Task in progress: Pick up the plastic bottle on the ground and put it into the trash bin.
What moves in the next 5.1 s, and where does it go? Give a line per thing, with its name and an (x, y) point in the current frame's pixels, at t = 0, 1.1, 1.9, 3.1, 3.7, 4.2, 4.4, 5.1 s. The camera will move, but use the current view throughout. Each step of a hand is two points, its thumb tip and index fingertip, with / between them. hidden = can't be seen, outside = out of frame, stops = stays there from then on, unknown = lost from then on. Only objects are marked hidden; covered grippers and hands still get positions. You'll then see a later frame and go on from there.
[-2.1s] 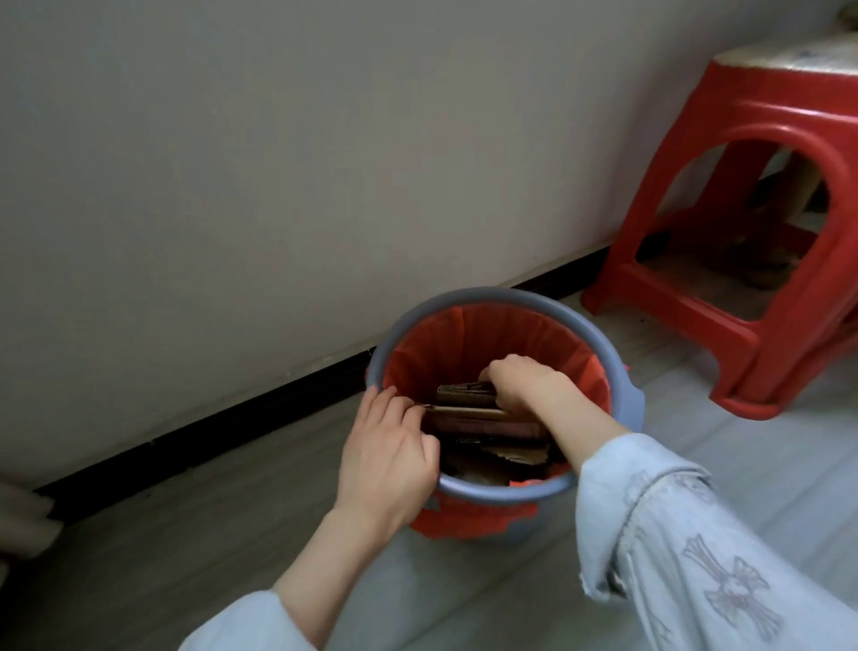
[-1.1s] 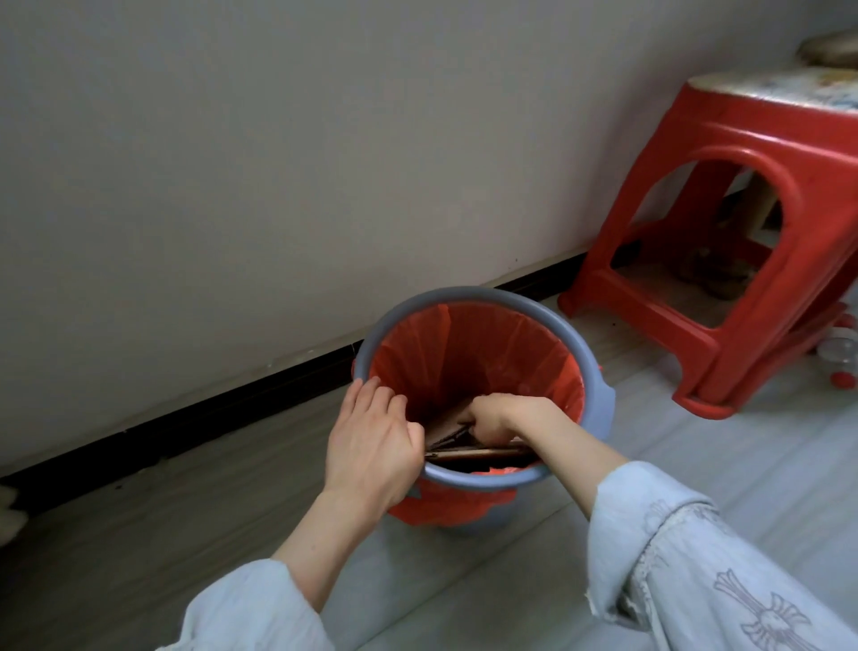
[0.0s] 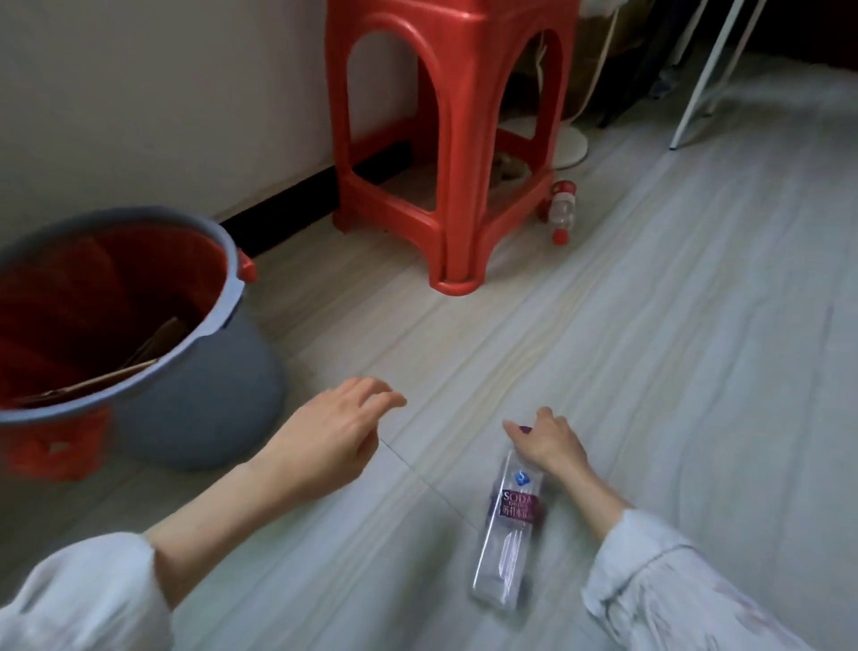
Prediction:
clear plastic bottle with purple cap: (511, 521) (695, 242) (671, 223) (369, 177) (123, 174) (180, 258) (186, 270) (197, 295)
clear plastic bottle with red cap: (562, 211) (562, 211) (567, 204) (160, 42) outside (35, 285) (41, 313) (35, 343)
left hand: (363, 424)/(400, 405) (556, 213)/(562, 215) (567, 236)/(535, 225) outside outside (84, 291)/(74, 288) (88, 337)/(82, 330) (96, 381)/(106, 351)
right hand: (506, 419)/(539, 415) (693, 205)/(701, 202) (677, 208)/(691, 208) (340, 67)/(351, 41) (65, 51)/(108, 35) (140, 217)/(168, 189) (158, 240)/(196, 217) (157, 272)/(188, 241)

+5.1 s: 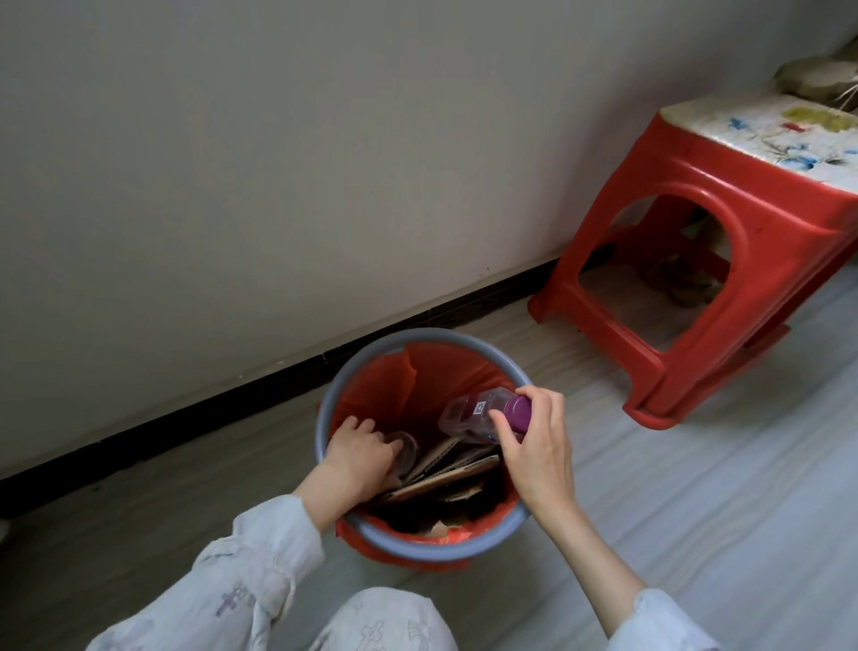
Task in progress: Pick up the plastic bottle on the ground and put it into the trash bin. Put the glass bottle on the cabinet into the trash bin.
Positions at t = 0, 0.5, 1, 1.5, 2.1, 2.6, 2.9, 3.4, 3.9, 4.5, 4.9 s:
clear plastic bottle with purple cap: (483, 415) (458, 399) (427, 412) (438, 425) (292, 378) stops
clear plastic bottle with red cap: (399, 452) (379, 450) stops
gray-blue trash bin with red liner: (429, 447) (429, 447) (429, 447) (429, 447) (437, 441) (380, 427) (314, 391) (315, 375) stops
left hand: (400, 470)/(397, 435) (346, 434)/(348, 371) (344, 438)/(344, 371) (340, 433)/(334, 371) (335, 425)/(330, 371) (277, 433)/(256, 389) (231, 439)/(195, 410) (241, 435)/(211, 396) unknown
right hand: (489, 413)/(514, 389) (473, 384)/(489, 359) (423, 413)/(406, 370) (442, 419)/(438, 395) (429, 461)/(429, 439) (405, 505)/(414, 500) (379, 429)/(372, 399) (372, 422)/(369, 371) unknown

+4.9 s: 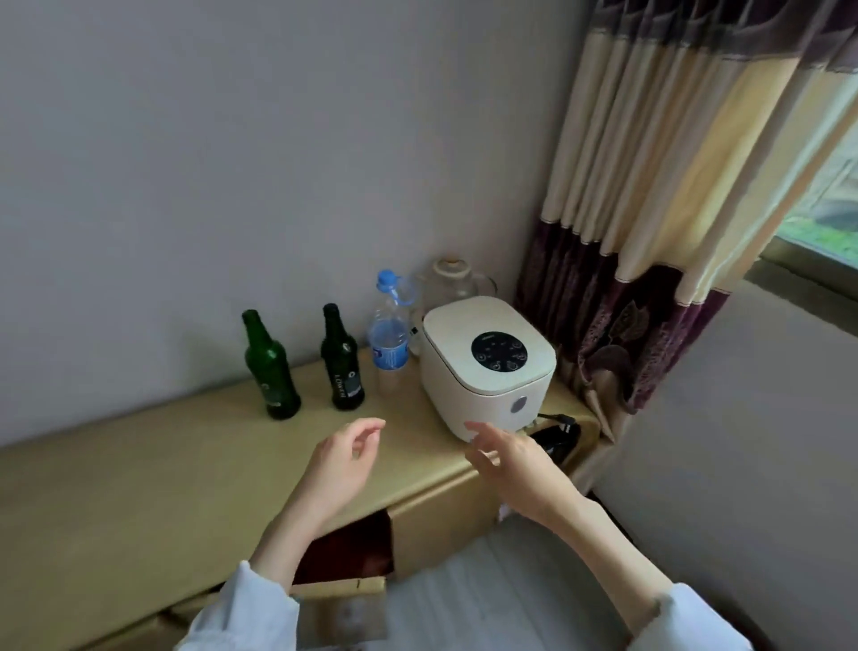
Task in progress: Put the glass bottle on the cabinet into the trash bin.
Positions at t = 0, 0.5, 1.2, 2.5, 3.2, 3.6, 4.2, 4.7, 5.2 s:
green glass bottle: (269, 368) (269, 368) (285, 388) (761, 597) (736, 634) (726, 648) outside outside outside
dark green glass bottle: (341, 360) (341, 360) (353, 380) outside outside outside outside stops
left hand: (377, 432)/(389, 420) (249, 322)/(231, 286) (285, 351)/(289, 334) (798, 577)/(781, 555) (752, 628)/(742, 618) (744, 649)/(735, 641) outside outside outside
right hand: (466, 448)/(460, 416) (323, 312)/(335, 278) (359, 351)/(363, 341) outside outside outside outside outside outside

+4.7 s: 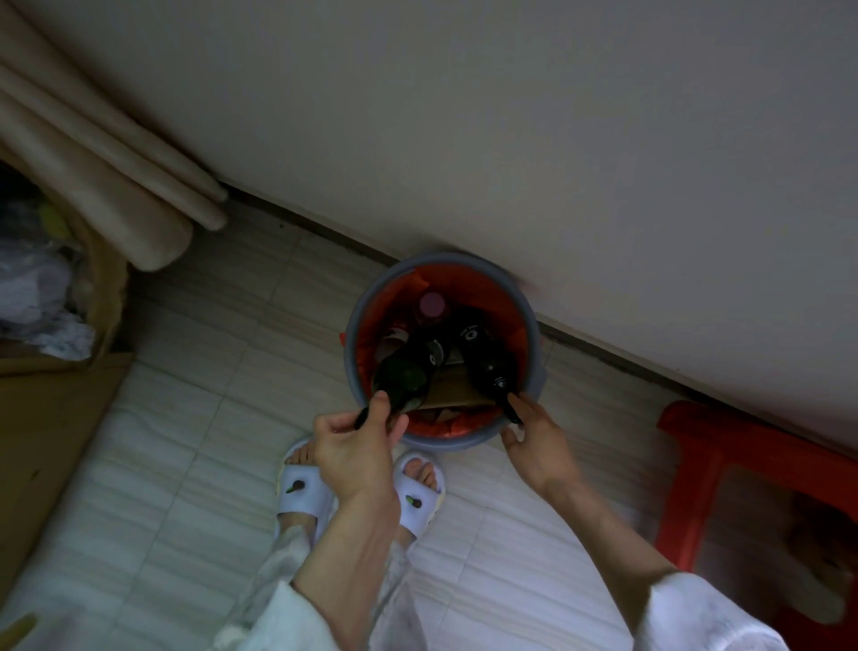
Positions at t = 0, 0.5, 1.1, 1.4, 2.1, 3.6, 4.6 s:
green glass bottle: (408, 372) (421, 386) (414, 397) stops
dark green glass bottle: (485, 358) (482, 362) (476, 375) (476, 375) hidden hidden hidden
left hand: (381, 394)/(363, 413) (414, 438)/(407, 448) (282, 507)/(302, 480) outside unknown
right hand: (505, 427)/(506, 388) (495, 431)/(496, 392) (488, 511)/(490, 475) outside unknown

